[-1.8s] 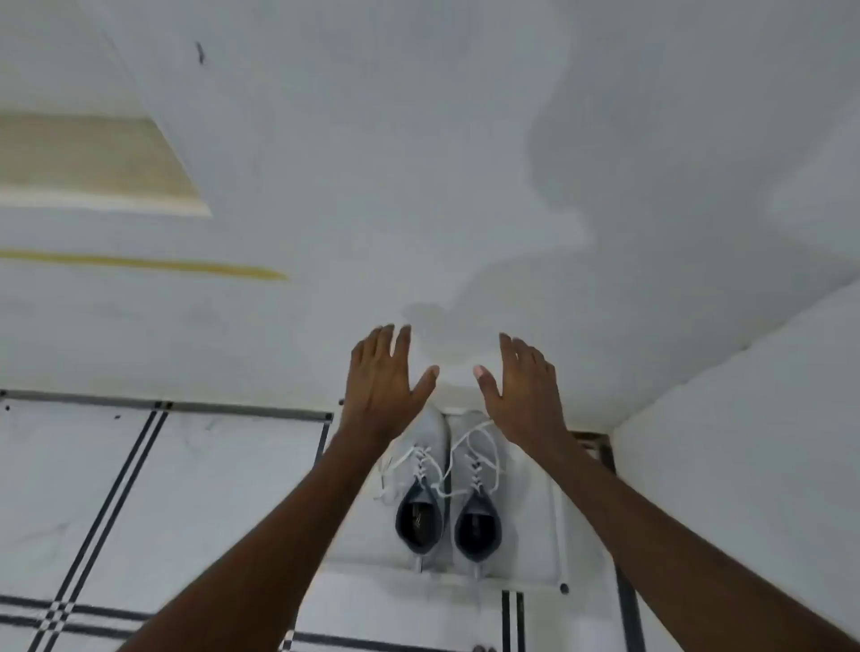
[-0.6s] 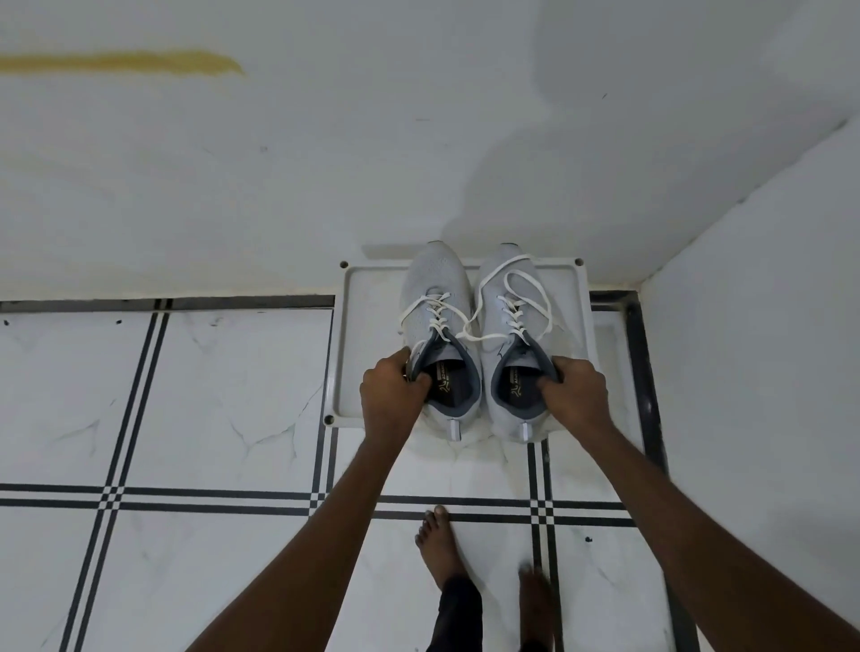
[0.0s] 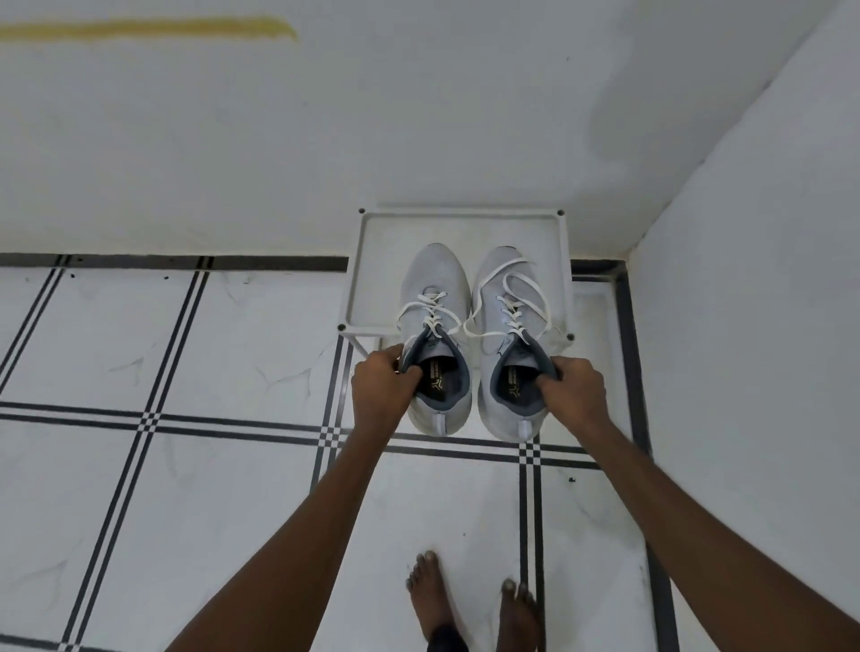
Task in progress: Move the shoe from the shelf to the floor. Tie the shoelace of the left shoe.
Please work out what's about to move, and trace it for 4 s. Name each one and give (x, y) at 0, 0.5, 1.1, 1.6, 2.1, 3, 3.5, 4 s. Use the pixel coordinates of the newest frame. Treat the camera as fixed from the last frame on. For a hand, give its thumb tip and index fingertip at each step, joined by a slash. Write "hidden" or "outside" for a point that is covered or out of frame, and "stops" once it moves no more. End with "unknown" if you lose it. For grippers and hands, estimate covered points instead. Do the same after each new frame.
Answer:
grey sneaker with white laces: (435, 339) (416, 441) (408, 433) (389, 435) (385, 448) (385, 450) (382, 451) (377, 450)
grey sneaker with white laces: (513, 343) (467, 441) (458, 430) (450, 431) stops
left hand: (412, 371)/(409, 377) (401, 462)/(402, 462) (397, 453)/(399, 445) (384, 438)/(381, 442) (361, 453)/(371, 457) (363, 447)/(368, 448) (368, 425)/(369, 429) (376, 419)/(382, 417)
right hand: (544, 380)/(539, 384) (487, 468)/(486, 469) (465, 448)/(476, 434) (399, 421)/(402, 429) (417, 422)/(409, 426) (409, 441)/(404, 442) (400, 421)/(398, 425) (386, 397)/(379, 400)

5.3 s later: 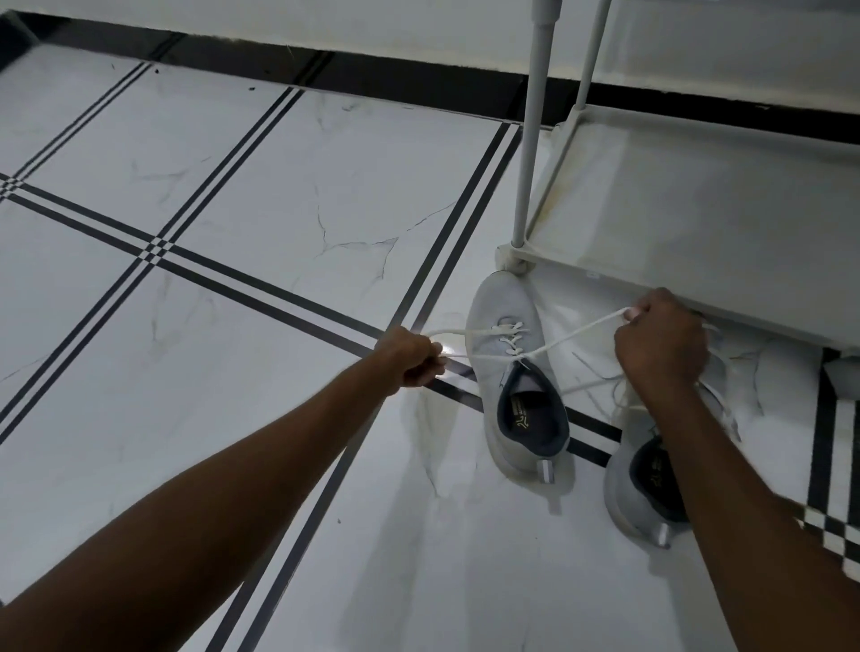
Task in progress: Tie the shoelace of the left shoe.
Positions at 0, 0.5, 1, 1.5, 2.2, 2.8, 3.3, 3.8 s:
grey sneaker with white laces: (517, 376) (517, 376) (509, 381) (518, 388) (516, 391) stops
left hand: (437, 348)/(437, 359) (498, 376)/(500, 368) (465, 387)/(467, 388) (451, 387)/(446, 389) (513, 342)/(508, 355) (510, 364)/(516, 364) (521, 359)/(517, 366) (523, 367)/(515, 366)
right hand: (642, 321)/(637, 314) (543, 362)/(532, 359) (561, 391)/(549, 394) (564, 395)/(562, 403) (523, 349)/(518, 356) (525, 352)/(514, 343) (525, 365)/(535, 352) (523, 371)/(517, 371)

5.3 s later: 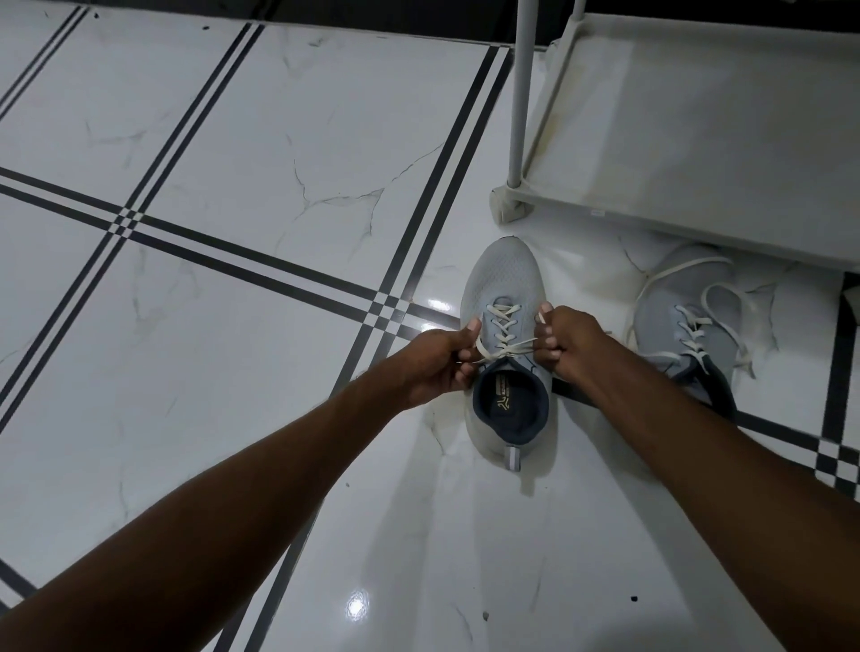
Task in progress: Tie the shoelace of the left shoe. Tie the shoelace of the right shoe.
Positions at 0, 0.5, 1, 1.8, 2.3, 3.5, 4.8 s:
grey sneaker with white laces: (508, 350) (514, 350) (575, 336) stops
grey sneaker with white laces: (687, 344) (687, 344) (778, 367) (795, 367) (830, 362) (819, 375) (773, 367)
left hand: (479, 321)/(472, 347) (474, 262)/(474, 284) (670, 363)/(669, 353) (640, 313)/(599, 327) (714, 319)/(724, 325) (723, 294)/(715, 299) (679, 353)/(671, 346)
right hand: (541, 321)/(539, 314) (552, 264)/(541, 273) (737, 372)/(718, 365) (786, 345)/(790, 368) (791, 285)/(777, 299) (727, 316)/(708, 323) (724, 371)/(716, 360)

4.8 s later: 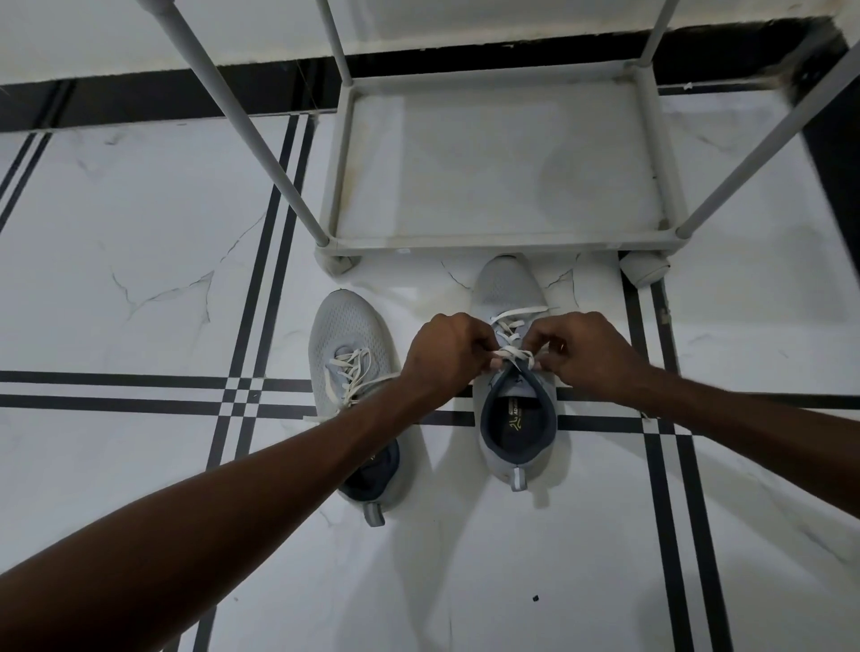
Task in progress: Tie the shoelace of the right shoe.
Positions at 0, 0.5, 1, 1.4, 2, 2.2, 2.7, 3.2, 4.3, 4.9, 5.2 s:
grey sneaker with white laces: (513, 368) (515, 370) (512, 368) (511, 368) (516, 373) (518, 374) (518, 374) (523, 376) (489, 375) (511, 382) (512, 383)
left hand: (498, 358)/(492, 353) (440, 383)/(448, 390) (447, 367)/(444, 375) (506, 319)/(502, 336) (504, 352)/(506, 350) (507, 348)/(518, 354) (519, 358)/(510, 359) (512, 359)/(501, 354) (454, 349)/(436, 375) (485, 357)/(486, 374) (483, 361)/(486, 375)
right hand: (536, 363)/(526, 356) (598, 385)/(576, 378) (571, 378)/(566, 380) (521, 351)/(520, 358) (519, 345)/(499, 334) (516, 347)/(503, 337) (525, 363)/(525, 351) (536, 355)/(525, 357) (585, 297)/(584, 313) (500, 354)/(527, 372) (502, 340)/(520, 355)

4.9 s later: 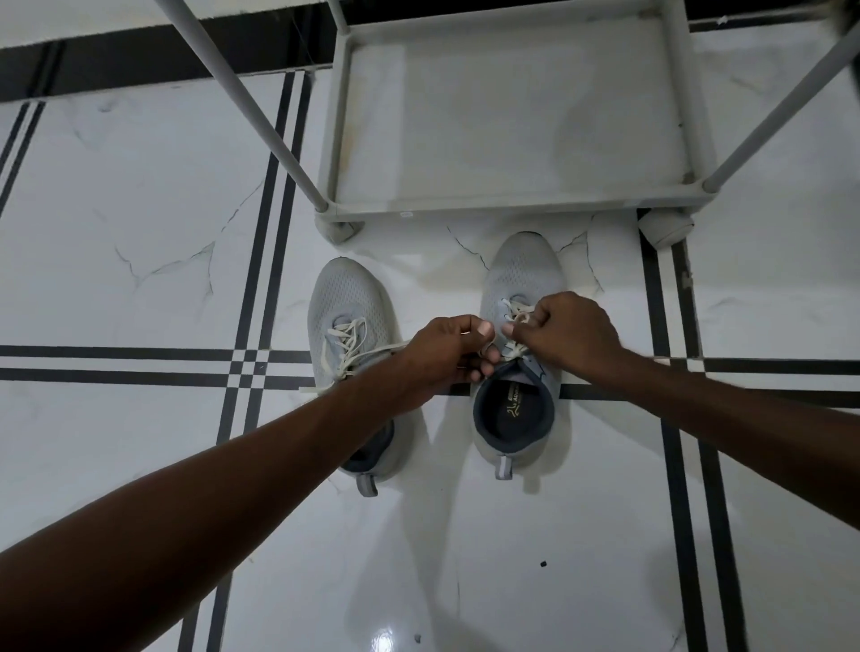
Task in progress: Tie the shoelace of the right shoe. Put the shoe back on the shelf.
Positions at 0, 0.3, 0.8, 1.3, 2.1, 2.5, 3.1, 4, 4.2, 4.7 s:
grey sneaker with white laces: (519, 351) (519, 352) (516, 347) (513, 353) (503, 349) (470, 353) (477, 243) hidden hidden outside
left hand: (492, 325)/(493, 343) (490, 329)/(492, 344) (487, 332)/(475, 351) (479, 349)/(465, 366) (360, 423)/(346, 390) (373, 425)/(369, 376) outside unknown
right hand: (508, 323)/(535, 341) (509, 307)/(528, 323) (537, 312)/(547, 316) (517, 312)/(529, 326) (501, 390)/(527, 359) (496, 393)/(495, 359) (647, 457)/(564, 252) unknown

